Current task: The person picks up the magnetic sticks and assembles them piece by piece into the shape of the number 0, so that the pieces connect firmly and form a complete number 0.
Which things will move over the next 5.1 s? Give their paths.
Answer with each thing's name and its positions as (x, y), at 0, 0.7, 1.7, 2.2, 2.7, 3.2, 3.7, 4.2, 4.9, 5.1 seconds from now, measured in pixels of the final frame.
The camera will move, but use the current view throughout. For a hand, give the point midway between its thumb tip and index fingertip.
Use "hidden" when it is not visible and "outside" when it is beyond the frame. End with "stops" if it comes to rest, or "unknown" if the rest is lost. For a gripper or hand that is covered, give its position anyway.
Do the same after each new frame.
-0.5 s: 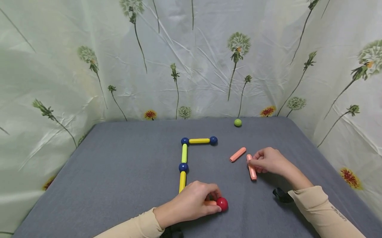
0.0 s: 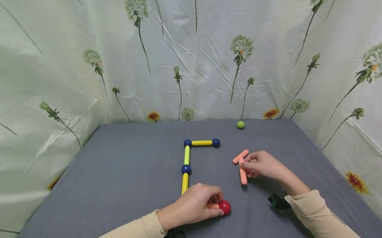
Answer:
pink magnetic stick: (242, 171) (231, 176) (223, 183) (223, 185) (222, 186) (222, 187) (222, 186) (222, 186) (219, 184) (219, 184)
right hand: (241, 169) (229, 175) (220, 180) (220, 182) (219, 183) (219, 183) (219, 183) (220, 183) (239, 141) (243, 132)

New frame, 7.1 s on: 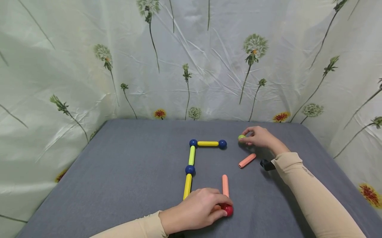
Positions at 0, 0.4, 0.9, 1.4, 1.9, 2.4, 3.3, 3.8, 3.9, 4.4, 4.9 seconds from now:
green magnetic ball: (242, 139) (238, 144) (233, 153) (228, 159) (225, 165) (225, 168) (226, 169) stops
left hand: (229, 212) (229, 212) (229, 212) (229, 212) (229, 212) (228, 212) (229, 212) (229, 213) (230, 213) (226, 202) (208, 161)
right hand: (240, 139) (236, 145) (230, 154) (225, 160) (223, 167) (223, 170) (223, 171) (225, 170) (226, 170) (228, 170) (232, 163)

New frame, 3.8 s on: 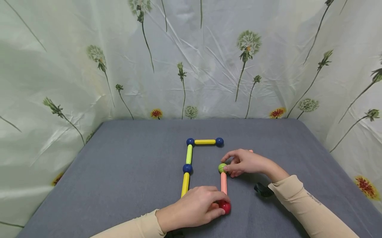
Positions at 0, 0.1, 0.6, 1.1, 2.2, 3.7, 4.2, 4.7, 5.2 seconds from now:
pink magnetic stick: hidden hidden hidden hidden (244, 157) (239, 149) (225, 146) (221, 150) (221, 152)
left hand: (226, 210) (227, 211) (222, 200) (205, 159) (205, 141) stops
right hand: (222, 168) (222, 167) (224, 167) (228, 160) (242, 157) (238, 151) (223, 150) (219, 153) (220, 155)

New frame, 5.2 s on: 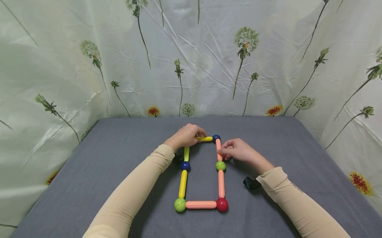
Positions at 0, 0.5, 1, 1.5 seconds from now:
left hand: (202, 139) (202, 139) (202, 139) (189, 151)

